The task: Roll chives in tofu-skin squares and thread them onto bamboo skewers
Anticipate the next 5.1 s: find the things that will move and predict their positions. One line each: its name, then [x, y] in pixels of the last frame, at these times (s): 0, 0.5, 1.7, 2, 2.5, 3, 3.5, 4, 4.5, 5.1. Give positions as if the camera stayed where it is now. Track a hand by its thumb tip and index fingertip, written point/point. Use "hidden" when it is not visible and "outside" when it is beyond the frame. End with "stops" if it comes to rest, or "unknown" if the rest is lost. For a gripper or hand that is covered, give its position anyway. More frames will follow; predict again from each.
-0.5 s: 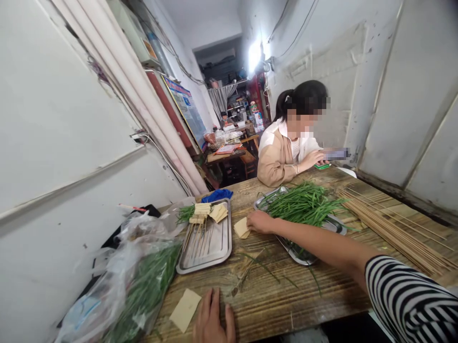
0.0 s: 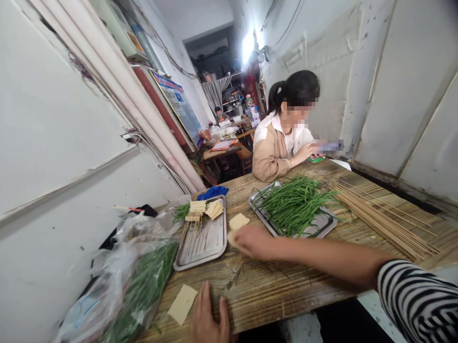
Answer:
tofu-skin square: [234, 238] [253, 279] stops
small bunch of chives: hidden hidden hidden hidden [298, 213] [296, 198] [294, 192] [298, 206] [298, 205] [284, 219]
left hand: [221, 301]/[208, 281] [247, 307]/[247, 287] [288, 225]/[289, 213] [295, 213]/[296, 215] [296, 213]/[296, 220] [296, 200]/[298, 206] [295, 195]/[296, 187] [300, 214]/[306, 207] [309, 206]/[304, 196] [286, 218]/[283, 231]
right hand: [240, 248]/[244, 249] [269, 258]/[265, 253] [295, 216]/[296, 217] [299, 211]/[301, 214] [303, 213]/[302, 213] [299, 199]/[301, 201] [293, 192]/[298, 189] [298, 182]/[307, 180] [298, 201]/[302, 198] [295, 215]/[287, 201]

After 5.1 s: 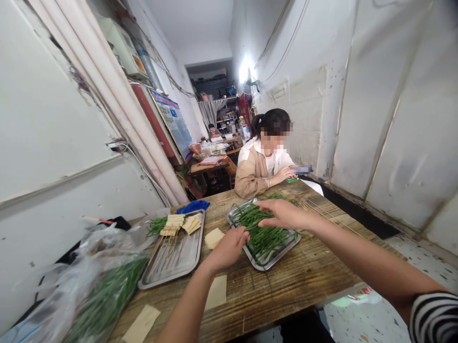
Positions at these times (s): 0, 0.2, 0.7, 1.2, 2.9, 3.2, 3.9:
tofu-skin square: [216, 292] [216, 292] [216, 292] [216, 292] [209, 284] [211, 291] [207, 296]
small bunch of chives: [250, 232] [248, 234] [232, 237] [223, 242] [212, 289] [183, 281] [209, 307]
left hand: [251, 231]/[248, 243] [250, 235]/[246, 247] [228, 239]/[230, 251] [222, 243]/[229, 245] [207, 294]/[216, 283] [179, 285]/[180, 279] [209, 308]/[213, 300]
right hand: [258, 228]/[254, 216] [253, 236]/[253, 234] [236, 241]/[241, 251] [221, 255]/[218, 255] [217, 287]/[219, 292] [226, 286]/[219, 283] [215, 303]/[213, 302]

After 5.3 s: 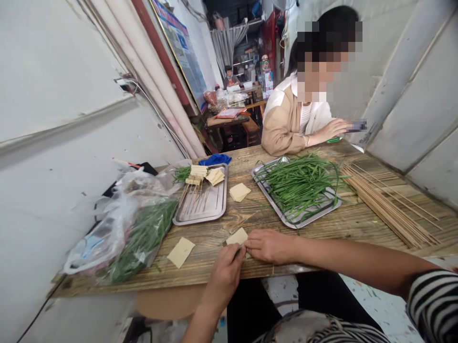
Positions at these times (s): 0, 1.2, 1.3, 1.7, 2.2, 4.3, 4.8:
small bunch of chives: [240, 252] [249, 247] [247, 251] hidden hidden hidden hidden
left hand: [241, 258]/[249, 249] [242, 257]/[251, 250] [243, 257]/[252, 250] [237, 253]/[241, 253] [240, 251]/[242, 251] [237, 248]/[240, 249] [238, 246]/[241, 250]
right hand: [250, 255]/[253, 253] [257, 255]/[249, 242] [252, 260]/[246, 249] [244, 246]/[244, 245] [244, 244]/[242, 244] [240, 248]/[246, 247] [241, 248]/[242, 244]

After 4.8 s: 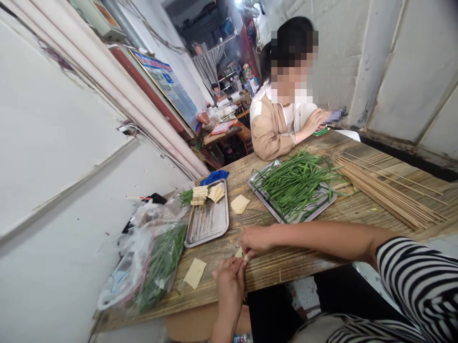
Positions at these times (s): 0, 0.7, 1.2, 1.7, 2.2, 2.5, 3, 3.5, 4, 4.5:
tofu-skin square: [240, 255] [239, 256] [239, 255] [239, 254] [239, 254] [239, 252] [241, 246] stops
bamboo skewer: hidden hidden hidden hidden hidden hidden hidden [372, 173] [316, 196] [265, 259]
left hand: [243, 259]/[248, 261] [243, 265]/[241, 257] [240, 259]/[242, 258] [241, 264]/[241, 255] [237, 258]/[241, 255] [239, 257]/[239, 250] [236, 258]/[241, 249] [237, 260]/[241, 252] [237, 254]/[239, 247] [235, 254]/[239, 246]
right hand: [248, 259]/[249, 256] [246, 256]/[251, 253] [246, 258]/[248, 256] [243, 255]/[248, 252] [243, 253]/[246, 251] [242, 250]/[246, 248] [292, 196]/[292, 196] [382, 185]/[385, 190] [334, 214]/[325, 207] [288, 274]/[280, 270]

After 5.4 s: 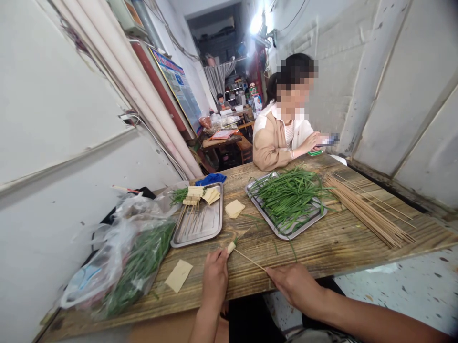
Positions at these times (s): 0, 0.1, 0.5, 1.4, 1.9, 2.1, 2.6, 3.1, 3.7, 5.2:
tofu-skin square: [230, 249] [230, 249] [230, 248] [230, 249] [230, 248] [230, 248] [235, 246] [247, 223] stops
bamboo skewer: [254, 263] [254, 263] [254, 263] [254, 263] [251, 264] [245, 258] [246, 253] [273, 248] stops
tofu-skin square: [234, 209] [234, 209] [234, 209] [234, 209] [234, 209] [234, 209] [234, 209] [234, 209] hidden [241, 258]
left hand: [225, 256]/[231, 249] [224, 256]/[231, 249] [224, 256]/[231, 249] [225, 256]/[231, 250] [225, 256]/[233, 251] [225, 256]/[232, 250] [231, 253]/[235, 247] [237, 231]/[235, 220] [230, 256]/[234, 248] [238, 282]/[239, 263]
right hand: [276, 280]/[266, 275] [275, 279]/[267, 277] [274, 279]/[268, 278] [274, 279]/[266, 276] [263, 274]/[262, 277] [254, 266]/[254, 268] [259, 266]/[253, 261] [257, 212]/[259, 215] unknown

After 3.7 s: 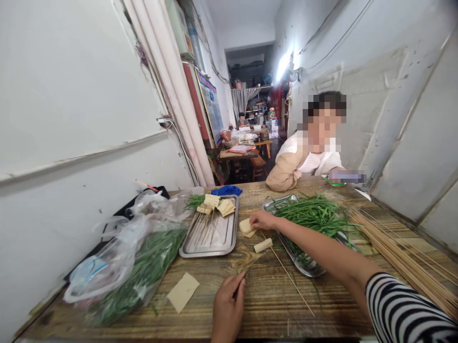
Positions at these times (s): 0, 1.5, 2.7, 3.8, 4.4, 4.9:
tofu-skin square: hidden [262, 288] [317, 301] stops
small bunch of chives: hidden hidden [306, 234] [309, 220] [319, 221] [327, 216]
left hand: [243, 282]/[248, 273] [247, 316]/[252, 293] [304, 237]/[303, 243] [311, 221]/[312, 230] [318, 220]/[317, 233] [320, 230]/[320, 217]

